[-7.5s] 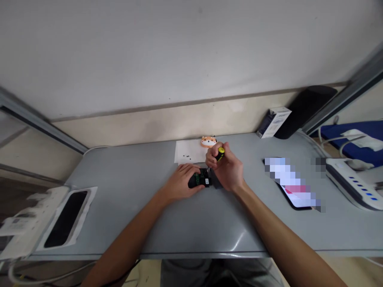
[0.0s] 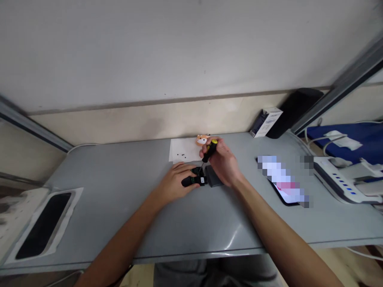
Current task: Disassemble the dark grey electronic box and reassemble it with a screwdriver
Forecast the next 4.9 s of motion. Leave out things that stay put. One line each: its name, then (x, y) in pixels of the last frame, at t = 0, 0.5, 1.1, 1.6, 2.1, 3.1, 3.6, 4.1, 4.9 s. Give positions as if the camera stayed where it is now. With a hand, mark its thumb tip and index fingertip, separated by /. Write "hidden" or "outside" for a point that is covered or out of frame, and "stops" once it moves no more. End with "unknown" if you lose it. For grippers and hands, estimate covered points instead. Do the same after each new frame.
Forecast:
left hand: (197, 184)/(197, 180) (197, 185)/(197, 172) (197, 185)/(198, 170) (198, 185)/(197, 174) (198, 184)/(198, 178) (197, 184)/(197, 177) (198, 184)/(197, 177) stops
right hand: (218, 136)/(212, 146) (221, 134)/(211, 152) (219, 136)/(209, 153) (218, 137)/(208, 154) (219, 136)/(209, 154) (223, 136)/(211, 154) (222, 136)/(212, 153) (224, 135)/(210, 155) (228, 133)/(214, 155)

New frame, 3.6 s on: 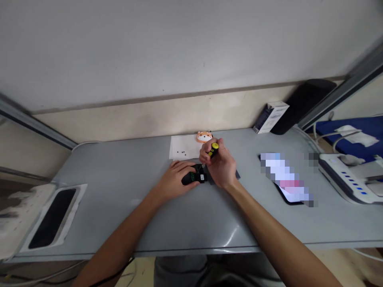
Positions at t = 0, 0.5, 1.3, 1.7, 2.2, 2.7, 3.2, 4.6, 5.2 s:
black and yellow screwdriver: (212, 153) (211, 155) (213, 154) (213, 155) (202, 151) (205, 151) (211, 151) stops
right hand: (220, 133)/(210, 152) (222, 133)/(208, 153) (226, 130)/(212, 154) (225, 132)/(213, 153) (202, 134)/(204, 140) (211, 130)/(209, 141) (215, 131)/(214, 142) (220, 126)/(211, 142) (218, 133)/(209, 143)

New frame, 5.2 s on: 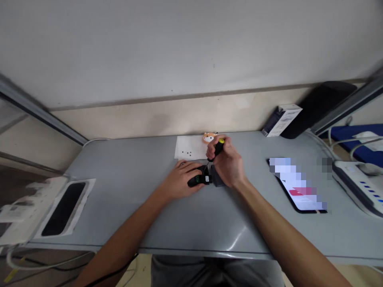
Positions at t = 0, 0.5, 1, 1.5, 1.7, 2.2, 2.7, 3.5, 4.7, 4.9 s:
right hand: (226, 133)/(217, 143) (229, 130)/(221, 142) (227, 132)/(217, 140) (224, 135)/(217, 144) (218, 137)/(214, 145) (220, 136)/(217, 142) (220, 136)/(217, 144) (225, 132)/(215, 138) (221, 137)/(218, 143) (227, 136)/(218, 144)

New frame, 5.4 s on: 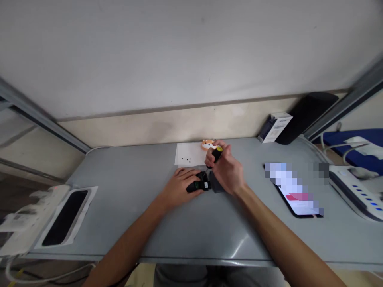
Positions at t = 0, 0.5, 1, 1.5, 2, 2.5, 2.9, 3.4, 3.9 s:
left hand: (203, 190)/(201, 184) (201, 189)/(201, 184) (202, 189)/(201, 184) (202, 189)/(201, 184) (201, 190)/(202, 178) (201, 188)/(203, 170) (201, 188)/(203, 171) (202, 190)/(204, 173) (203, 189)/(204, 176)
right hand: (223, 143)/(215, 149) (225, 141)/(217, 149) (222, 142)/(214, 146) (223, 143)/(216, 152) (223, 143)/(212, 154) (222, 144)/(212, 157) stops

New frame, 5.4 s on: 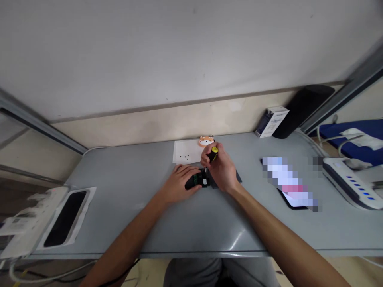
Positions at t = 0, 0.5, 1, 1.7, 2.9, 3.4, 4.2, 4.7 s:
black and yellow screwdriver: (212, 157) (211, 158) (211, 157) (211, 157) (210, 159) (209, 161) (212, 158) (223, 153)
left hand: (200, 185)/(202, 173) (201, 185)/(202, 174) (201, 186)/(202, 173) (201, 186)/(202, 173) (201, 187)/(202, 172) (200, 184)/(202, 172) (197, 181)/(200, 173) (191, 170)/(192, 172)
right hand: (219, 140)/(209, 154) (219, 140)/(208, 154) (217, 141)/(208, 155) (217, 140)/(208, 153) (216, 141)/(206, 156) (216, 142)/(205, 157) (220, 139)/(210, 154) (238, 133)/(227, 147)

